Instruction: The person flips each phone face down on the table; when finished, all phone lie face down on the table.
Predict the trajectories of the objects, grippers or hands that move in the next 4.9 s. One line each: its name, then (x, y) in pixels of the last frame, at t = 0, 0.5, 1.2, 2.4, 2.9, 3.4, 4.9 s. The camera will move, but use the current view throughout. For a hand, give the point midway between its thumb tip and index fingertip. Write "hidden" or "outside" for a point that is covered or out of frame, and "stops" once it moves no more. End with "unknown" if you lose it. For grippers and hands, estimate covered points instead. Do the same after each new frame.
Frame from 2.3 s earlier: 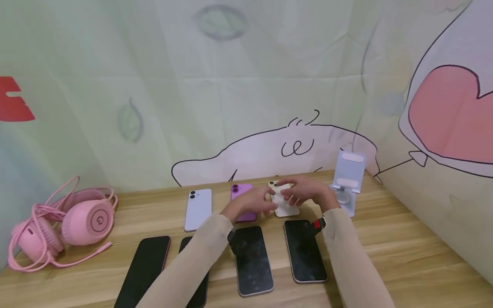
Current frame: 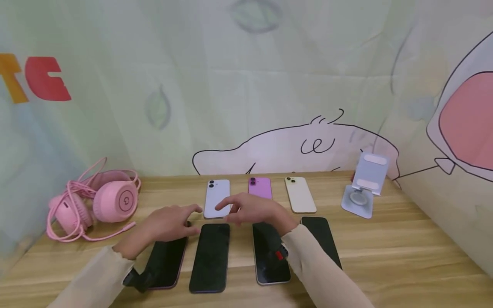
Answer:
left hand: (194, 223) (179, 231) (172, 233) (171, 232) (173, 232) (177, 230) (173, 217)
right hand: (212, 215) (190, 227) (177, 238) (175, 230) (176, 229) (177, 228) (173, 217)

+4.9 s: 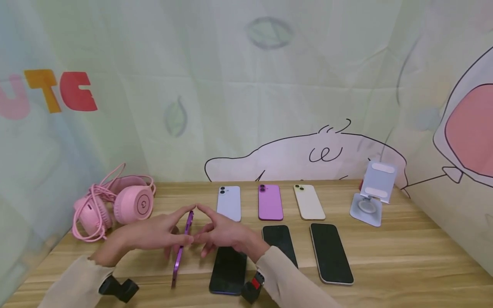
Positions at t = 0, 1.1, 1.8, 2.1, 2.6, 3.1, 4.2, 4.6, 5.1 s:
pink smartphone: (183, 247) (174, 252) (176, 250) (177, 251) stops
left hand: (188, 219) (172, 231) (173, 232) (174, 233) (173, 238) (174, 238) (196, 241) (201, 244) (212, 244)
right hand: (187, 219) (182, 235) (185, 234) (185, 234) (185, 235) (187, 237) (214, 237) (226, 234) (232, 231)

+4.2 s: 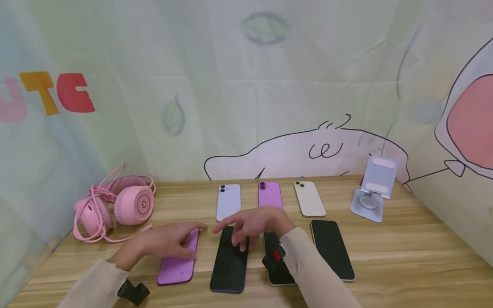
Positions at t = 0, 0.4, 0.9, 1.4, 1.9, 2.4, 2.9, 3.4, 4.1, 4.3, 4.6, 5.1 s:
blue smartphone: (230, 258) (230, 258) (230, 258) (229, 258) (227, 257) (224, 250) (222, 249) (226, 247) (221, 248) stops
left hand: (196, 240) (201, 243) (212, 243) (220, 242) (216, 241) (217, 234) (217, 228) (219, 222) (218, 219) (218, 221) (217, 223) (213, 223)
right hand: (215, 235) (226, 232) (232, 230) (229, 230) (227, 223) (222, 214) (218, 209) (219, 205) (218, 216) (219, 218) (221, 222) (221, 224)

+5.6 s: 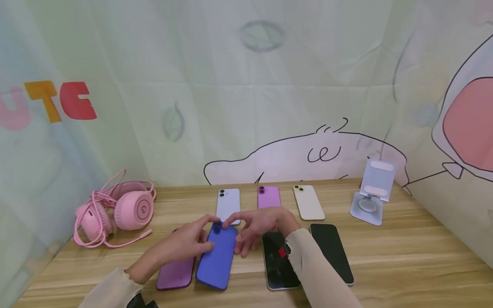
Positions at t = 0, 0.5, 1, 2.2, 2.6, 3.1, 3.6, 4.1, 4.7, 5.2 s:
white smartphone: (280, 258) (280, 258) (280, 258) (280, 258) (280, 258) (280, 258) (280, 258) (282, 258) (281, 252) (282, 247)
left hand: (210, 231) (213, 235) (214, 239) (233, 243) (243, 241) (260, 237) (267, 238) (268, 242) (263, 238) (265, 233)
right hand: (221, 232) (223, 233) (223, 234) (238, 230) (253, 228) (268, 225) (276, 226) (277, 228) (275, 222) (276, 214)

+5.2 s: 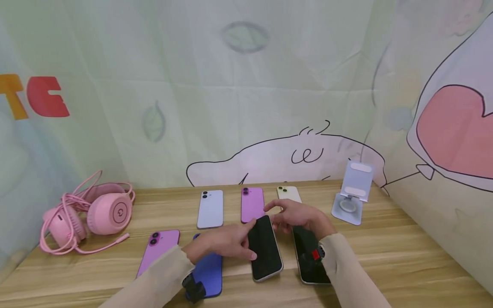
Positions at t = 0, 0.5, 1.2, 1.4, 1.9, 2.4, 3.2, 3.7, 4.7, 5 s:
white smartphone: (265, 248) (263, 244) (260, 243) (259, 243) (256, 242) (252, 244) (252, 247) (255, 249) (257, 253) (258, 253)
left hand: (248, 235) (253, 227) (254, 222) (253, 222) (250, 217) (247, 217) (244, 222) (243, 226) (244, 236) (244, 237)
right hand: (259, 215) (257, 207) (250, 208) (250, 209) (248, 216) (248, 223) (249, 225) (251, 226) (253, 228) (254, 228)

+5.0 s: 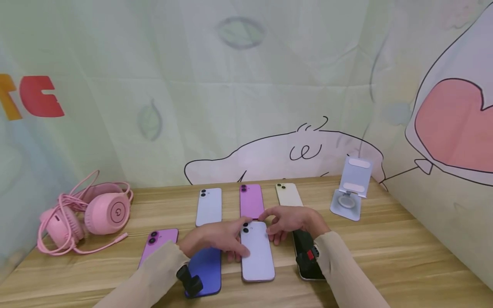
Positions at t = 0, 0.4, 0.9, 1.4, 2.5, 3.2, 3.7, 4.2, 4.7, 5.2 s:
left hand: (242, 235) (242, 236) (242, 238) (246, 238) (273, 237) (285, 232) (287, 234) (286, 235) (287, 234) (290, 231)
right hand: (253, 226) (254, 226) (255, 228) (260, 227) (282, 220) (296, 218) (300, 219) (300, 221) (300, 220) (295, 211)

